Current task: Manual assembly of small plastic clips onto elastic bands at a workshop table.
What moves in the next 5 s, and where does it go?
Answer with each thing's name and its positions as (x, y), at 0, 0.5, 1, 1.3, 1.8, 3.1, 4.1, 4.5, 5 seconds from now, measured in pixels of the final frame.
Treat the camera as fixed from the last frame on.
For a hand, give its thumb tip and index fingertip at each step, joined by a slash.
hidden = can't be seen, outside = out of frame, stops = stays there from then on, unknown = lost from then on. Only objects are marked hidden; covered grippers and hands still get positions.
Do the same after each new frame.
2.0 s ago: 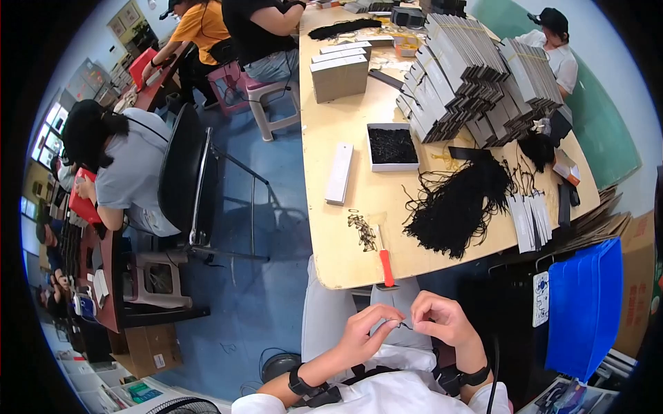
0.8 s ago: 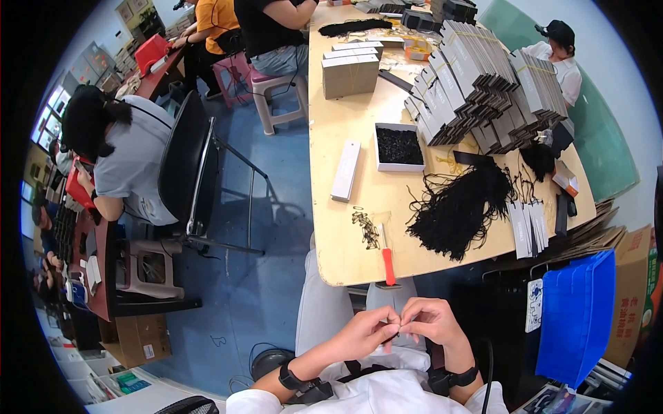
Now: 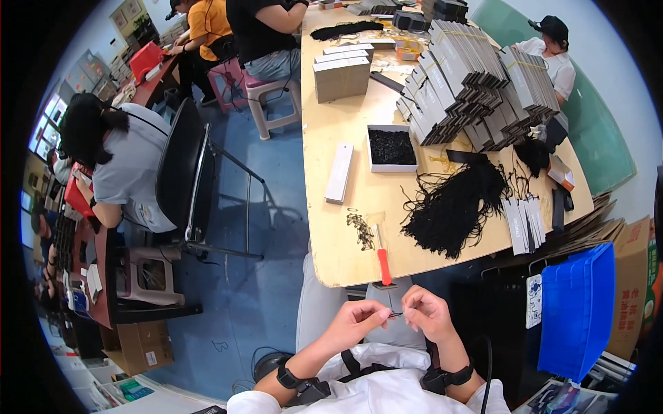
black elastic cord: (395, 315) (386, 310) (384, 304) (385, 308) (382, 291) (374, 311) (373, 304) (379, 304) (384, 301)
left hand: (386, 313)/(391, 319) (387, 318)/(389, 309) (386, 312)/(388, 300) (389, 316)/(390, 310) (382, 298)/(383, 296) (378, 316)/(381, 313) (379, 307)/(379, 302) (383, 310)/(383, 303) (383, 304)/(383, 290)
right hand: (404, 313)/(405, 310) (397, 312)/(398, 308) (397, 313)/(397, 309) (399, 309)/(399, 306) (395, 295)/(393, 289) (388, 308)/(387, 305) (391, 310)/(384, 300) (401, 299)/(401, 296) (404, 295)/(407, 291)

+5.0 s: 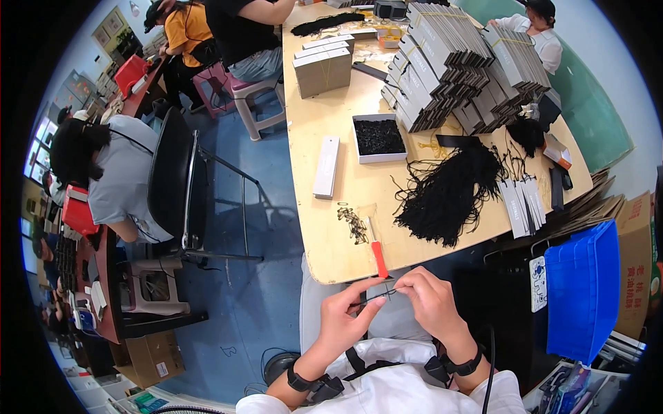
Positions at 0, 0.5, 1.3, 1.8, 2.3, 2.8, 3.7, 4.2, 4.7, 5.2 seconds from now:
black elastic cord: (381, 295) (393, 297) (392, 290) (388, 291) (393, 288) (391, 287) (390, 300) (389, 294) (381, 303) (379, 315)
left hand: (381, 298)/(380, 284) (389, 293)/(394, 295) (388, 283)/(390, 293) (380, 287)/(382, 293) (382, 288)/(387, 287) (377, 290)/(369, 283) (377, 305)/(372, 305) (376, 299)/(380, 305) (386, 310)/(385, 307) (374, 314)/(376, 315)
right hand: (402, 287)/(404, 284) (400, 291)/(402, 287) (399, 283)/(397, 279) (394, 290)/(392, 273) (404, 285)/(407, 283) (404, 286)/(404, 284) (407, 293)/(403, 291) (405, 300)/(408, 295) (396, 306)/(400, 301) (389, 313)/(391, 309)

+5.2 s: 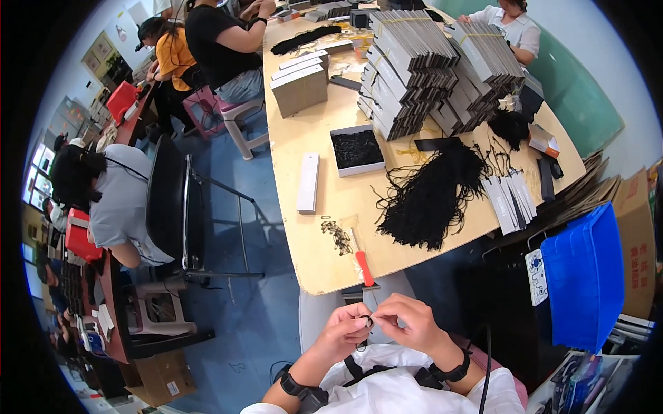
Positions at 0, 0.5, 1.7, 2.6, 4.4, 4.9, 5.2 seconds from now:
black elastic cord: (368, 321) (371, 326) (366, 303) (375, 308) (384, 321) (375, 316) (378, 317)
left hand: (362, 320)/(366, 321) (362, 320)/(369, 325) (369, 306)/(365, 303) (367, 308)/(372, 307) (367, 319)/(371, 315) (333, 315)/(335, 307) (331, 310)/(333, 303)
right hand: (378, 319)/(378, 315) (377, 321)/(377, 314) (380, 304)/(381, 299) (388, 308)/(380, 300) (397, 323)/(398, 317) (403, 323)/(405, 316) (407, 320)/(409, 316)

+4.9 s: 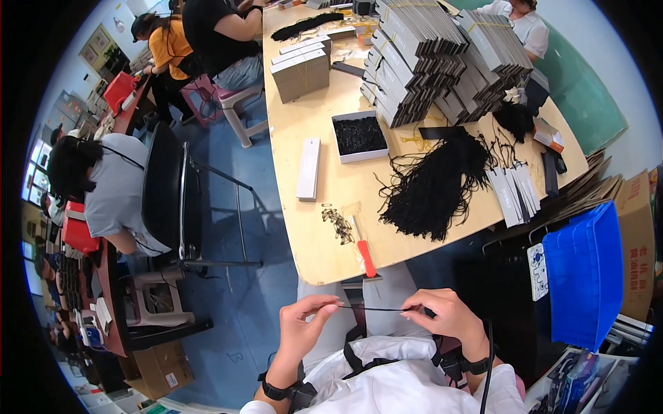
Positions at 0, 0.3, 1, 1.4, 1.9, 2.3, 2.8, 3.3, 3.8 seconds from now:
black elastic cord: (377, 308) (380, 309) (379, 319) (395, 297) (393, 294) (398, 298) (396, 301) (394, 303) (391, 317)
gray paper hang tag: hidden hidden hidden (368, 304) (371, 286) (380, 292) (381, 306) (372, 291) (386, 307)
left hand: (333, 307)/(335, 299) (331, 301)/(334, 294) (335, 301)/(345, 286) (366, 296)/(363, 286) (363, 287)/(366, 281) (370, 304)/(368, 300) (374, 304)/(371, 301) (371, 309)/(369, 306) (383, 324)/(384, 319)
right hand: (405, 315)/(407, 309) (409, 313)/(411, 308) (413, 323)/(414, 321) (421, 297)/(422, 294) (408, 296)/(408, 292) (408, 299)/(407, 297) (408, 301)/(406, 301) (412, 307)/(408, 304) (393, 318)/(399, 311)

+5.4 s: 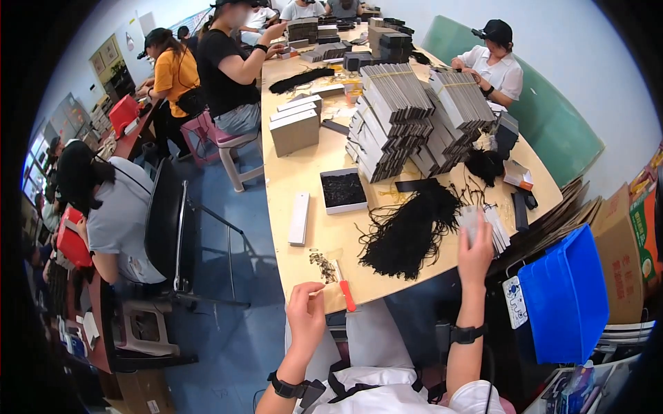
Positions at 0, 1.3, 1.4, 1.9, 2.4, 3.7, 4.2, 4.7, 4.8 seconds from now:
gray paper hang tag: (469, 220) (469, 238) stops
black elastic cord: hidden (370, 268) (364, 273) (335, 285) (334, 296) (338, 303) (339, 305) (323, 286) (331, 294)
left hand: (322, 293)/(321, 286) (324, 284)/(319, 284) (323, 285)/(319, 285) (327, 294)/(322, 294) (333, 301)/(326, 299) (332, 303)/(336, 303) (335, 308)/(336, 305) (277, 295)/(279, 294) (290, 304)/(291, 303)
right hand: (463, 230)/(478, 211) (374, 273)/(378, 270) (369, 277)/(372, 275) (343, 294)/(339, 285) (348, 291)/(345, 281) (344, 301)/(344, 299) (341, 302)/(341, 300) (374, 282)/(367, 279) (366, 284)/(362, 282)

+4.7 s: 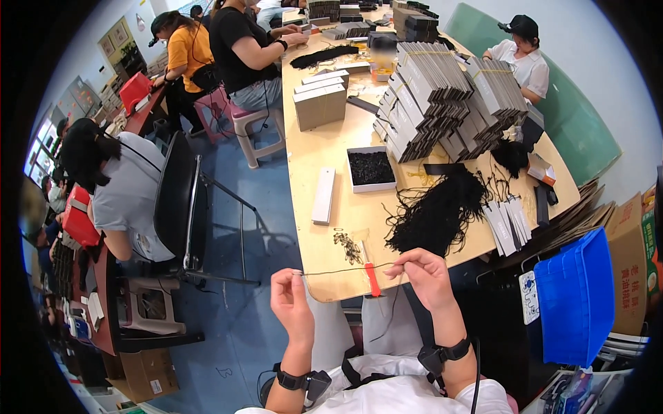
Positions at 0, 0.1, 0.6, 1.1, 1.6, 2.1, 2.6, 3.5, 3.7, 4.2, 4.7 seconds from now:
black elastic cord: (350, 269) (357, 277) (369, 296) (375, 320) (379, 319) (379, 320) (381, 317) (384, 311) (383, 317) (384, 322) (386, 311)
left hand: (298, 277)/(301, 276) (312, 287)/(314, 286) (355, 294)/(358, 293) (371, 321)/(371, 321) (374, 325)/(375, 323) (373, 324)/(374, 321) (376, 318)/(376, 315) (381, 315)/(379, 314) (380, 317)/(380, 317) (381, 322)/(380, 324) (373, 317)/(381, 317)
right hand: (404, 267)/(397, 264) (395, 269)/(391, 267) (381, 306)/(387, 303) (385, 332)/(380, 322) (386, 321)/(386, 310) (386, 324)/(385, 311) (387, 317)/(386, 314) (386, 314)/(388, 307) (387, 315)/(387, 308) (388, 322)/(389, 318) (395, 307)/(397, 303)

